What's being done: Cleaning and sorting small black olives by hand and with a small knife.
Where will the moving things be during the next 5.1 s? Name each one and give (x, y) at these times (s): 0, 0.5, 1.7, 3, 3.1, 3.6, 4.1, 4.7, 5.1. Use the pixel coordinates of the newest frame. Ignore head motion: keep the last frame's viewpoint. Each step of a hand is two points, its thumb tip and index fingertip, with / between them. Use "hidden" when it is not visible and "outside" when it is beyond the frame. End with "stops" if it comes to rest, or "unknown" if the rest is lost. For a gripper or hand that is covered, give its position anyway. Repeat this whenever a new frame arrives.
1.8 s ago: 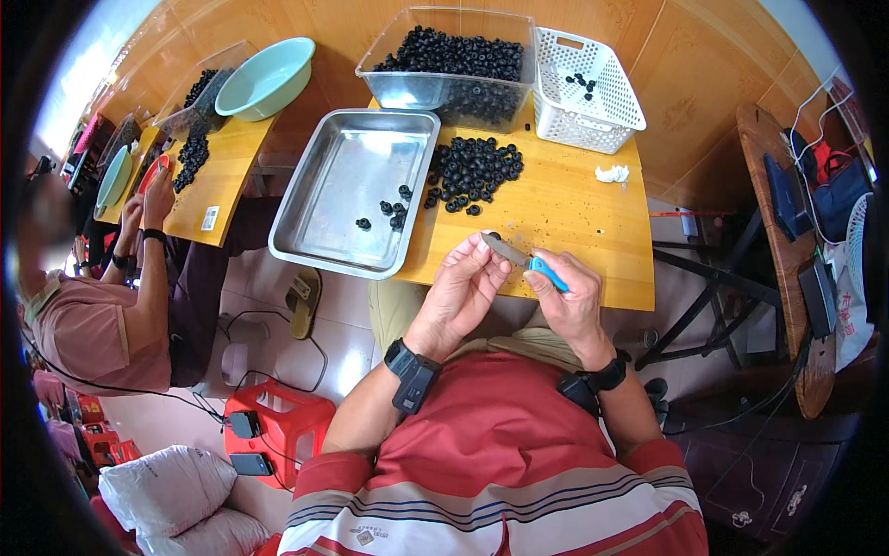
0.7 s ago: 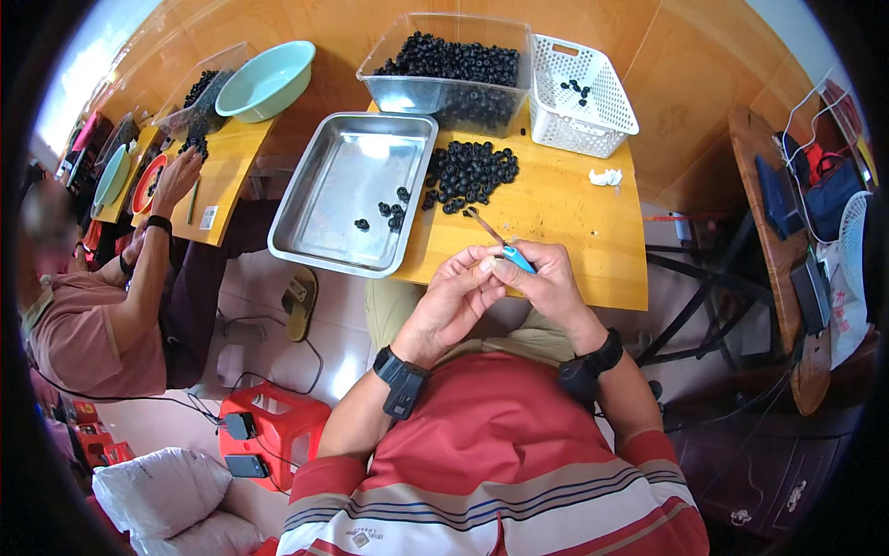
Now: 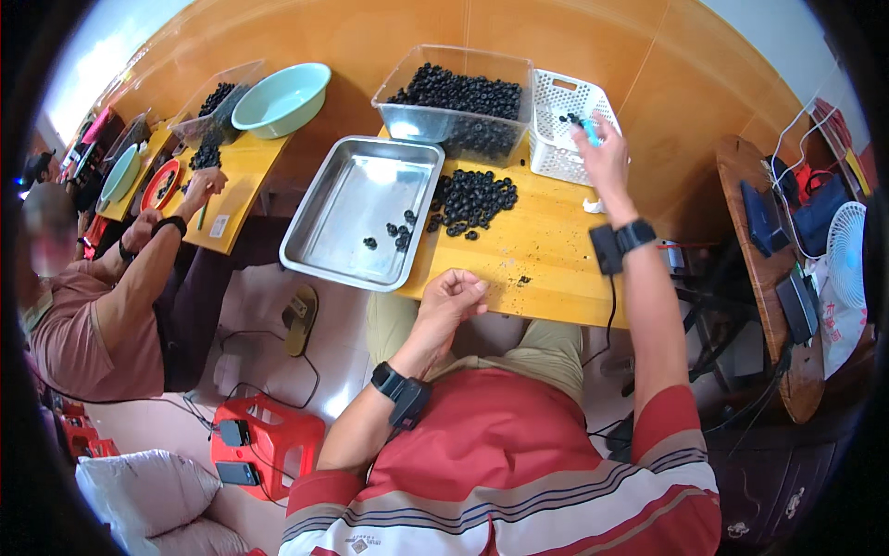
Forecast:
small knife with blue handle: (586, 125) (535, 219) (509, 276) (496, 283) (496, 286) (582, 125) (529, 214) (527, 218) (524, 221)
black olive: hidden hidden (475, 252) (489, 287) (491, 290) hidden hidden hidden hidden
left hand: (479, 283)/(477, 284) (473, 253)/(469, 240) (463, 257)/(469, 243) (478, 284)/(484, 275) (479, 285)/(486, 278) (473, 276)/(469, 267) (478, 257)/(453, 218) (488, 238)/(460, 205) (489, 208)/(457, 180)
right hand: (574, 134)/(590, 125) (529, 229)/(532, 229) (505, 286)/(508, 273) (489, 294)/(492, 269) (491, 293)/(494, 275) (571, 137)/(577, 134) (526, 221)/(528, 224) stops

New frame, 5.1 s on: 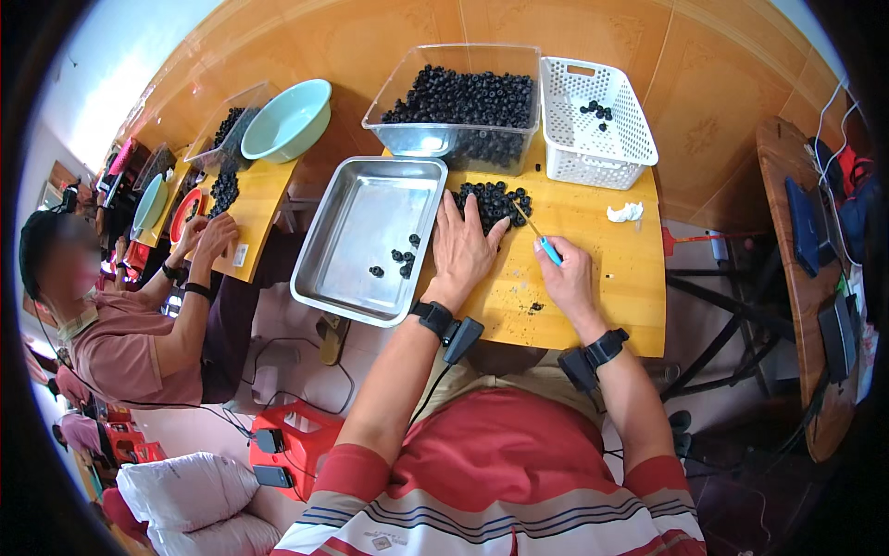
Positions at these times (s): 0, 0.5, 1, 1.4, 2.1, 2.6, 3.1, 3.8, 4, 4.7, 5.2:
pile of black olives: (490, 207) (492, 210) (498, 209) (495, 215) (509, 218) (508, 224) (511, 226) (497, 226) stops
left hand: (502, 223)/(467, 194) (497, 212)/(468, 189) (504, 218)/(477, 194) (501, 201)/(471, 181) (513, 205)/(490, 186) (528, 201)/(508, 182) (530, 213)/(514, 192) (472, 274)/(462, 249) (471, 285)/(458, 260) (472, 285)/(468, 274) (474, 287)/(471, 274)

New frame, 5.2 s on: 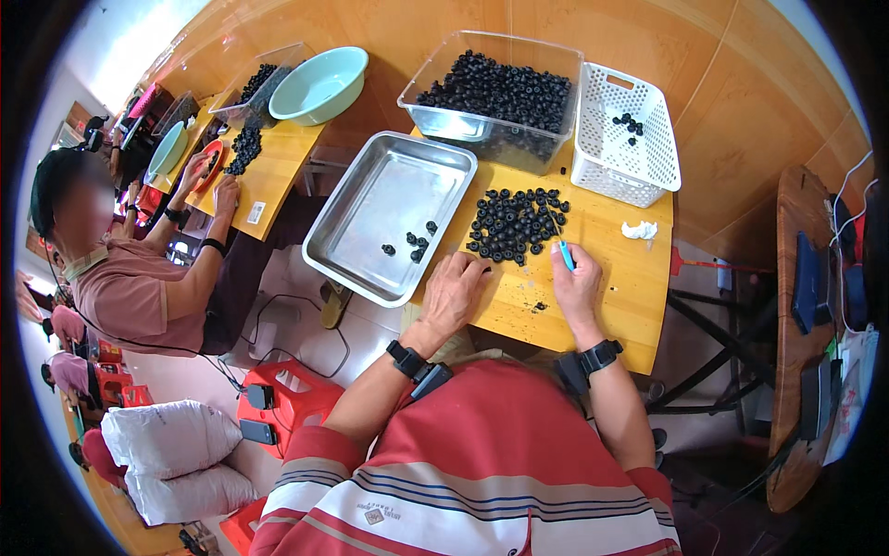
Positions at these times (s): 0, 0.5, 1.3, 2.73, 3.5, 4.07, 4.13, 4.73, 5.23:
small knife with blue handle: (561, 240) (563, 239) (565, 237) (518, 348) (494, 352) (486, 352) (485, 351) (488, 348) (497, 349)
right hand: (555, 247)/(557, 254) (556, 246)/(559, 253) (557, 244)/(563, 258) (518, 357)/(530, 363) (490, 358)/(501, 361) (484, 360)/(498, 357) (483, 359)/(497, 358) (487, 358)/(499, 362) (496, 355)/(506, 357)

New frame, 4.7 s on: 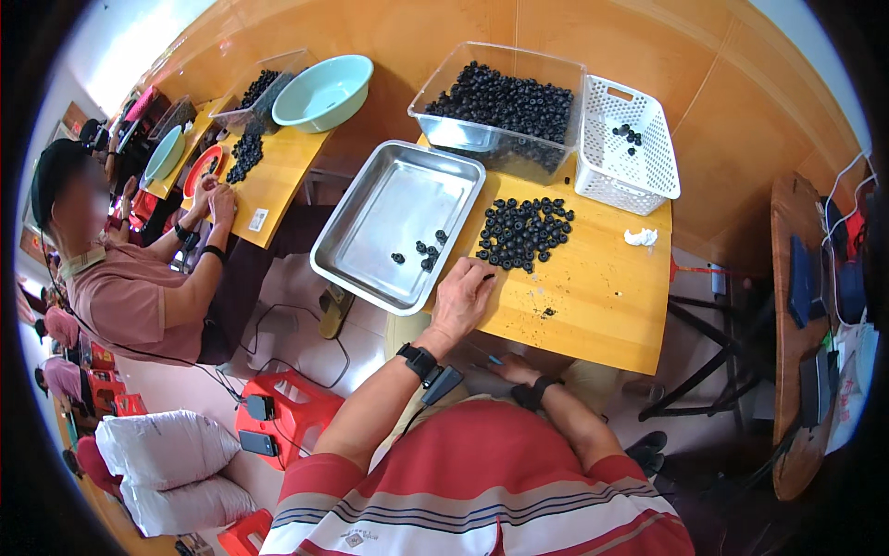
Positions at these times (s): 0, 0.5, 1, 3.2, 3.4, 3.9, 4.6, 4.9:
small knife with blue handle: (489, 356) (498, 357) (506, 356) (587, 315) (583, 312) (554, 294) (541, 309) (544, 309)
black olive: (489, 277) (486, 277) (482, 279) (503, 273) (506, 269) (509, 252) (504, 272) (502, 278)
left hand: (493, 282)/(493, 272) (489, 281)/(490, 271) (486, 284)/(485, 274) (499, 281)/(499, 268) (505, 279)/(505, 268) (499, 252)/(502, 246) (489, 276)/(499, 266) (487, 280)/(496, 269)
right hand: (488, 366)/(499, 370) (498, 362)/(507, 365) (504, 362)/(504, 354) (579, 322)/(580, 335) (574, 320)/(577, 334) (556, 306)/(556, 296) (537, 321)/(550, 301) (539, 323)/(551, 303)

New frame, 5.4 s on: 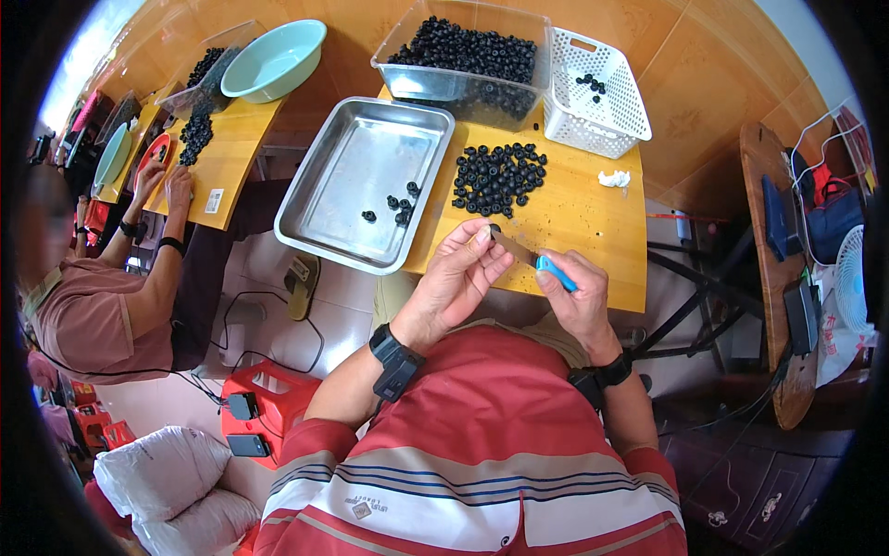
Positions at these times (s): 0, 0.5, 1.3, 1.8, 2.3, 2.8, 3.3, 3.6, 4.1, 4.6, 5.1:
small knife with blue handle: (538, 260) (553, 245) (571, 233) (569, 236) (568, 238) (562, 240) (542, 253) (533, 259) (533, 261) (533, 261) (537, 252)
black olive: (495, 231) (490, 242) (404, 205) hidden hidden hidden hidden hidden hidden hidden hidden
black olive: hidden hidden hidden hidden (467, 193) (492, 221) (492, 221) (496, 227) (497, 231) (496, 231) (493, 236)
left hand: (479, 235)/(486, 224) (478, 246)/(485, 238) (402, 210)/(400, 200) (454, 216)/(457, 210) (459, 217)/(464, 211) (490, 227)/(495, 215) (482, 222)/(489, 211) (485, 228)/(492, 218) (485, 231)/(493, 223) stops
right hand: (536, 274)/(543, 255) (557, 254)/(557, 246) (571, 241)/(570, 237) (570, 244)/(569, 240) (569, 248)/(569, 243) (564, 250)/(564, 245) (543, 263)/(544, 255) (535, 270)/(537, 258) (534, 272)/(537, 260) (534, 272)/(538, 259) (536, 263)/(539, 252)

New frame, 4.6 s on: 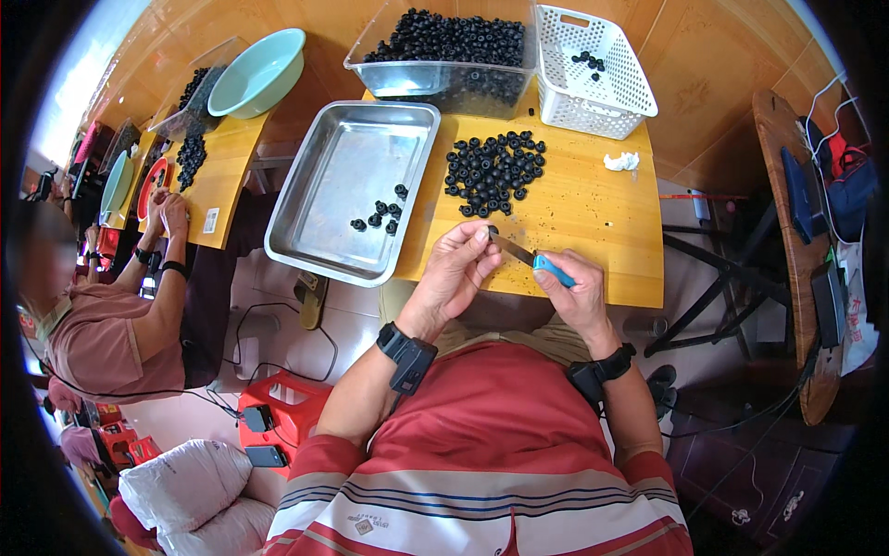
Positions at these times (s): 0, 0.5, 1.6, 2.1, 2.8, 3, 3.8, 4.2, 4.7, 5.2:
small knife with blue handle: (535, 260) (539, 249) (554, 236) (553, 238) (541, 248) (535, 253) (545, 242) stops
black olive: hidden hidden hidden (482, 214) (483, 217) (489, 222) (487, 228) (429, 224) hidden hidden
left hand: (479, 233)/(488, 225) (477, 238)/(485, 230) (465, 227)/(466, 212) (474, 225)/(473, 208) (468, 217)/(478, 209) (475, 221)/(486, 212) (476, 226)/(481, 222) (420, 228)/(423, 217) (404, 212)/(402, 198) (481, 225)/(478, 210)
right hand: (536, 272)/(541, 257) (538, 262)/(542, 249) (555, 248)/(554, 241) (555, 249)/(552, 243) (544, 258)/(545, 250) (538, 264)/(541, 253) (547, 251)/(547, 245) stops

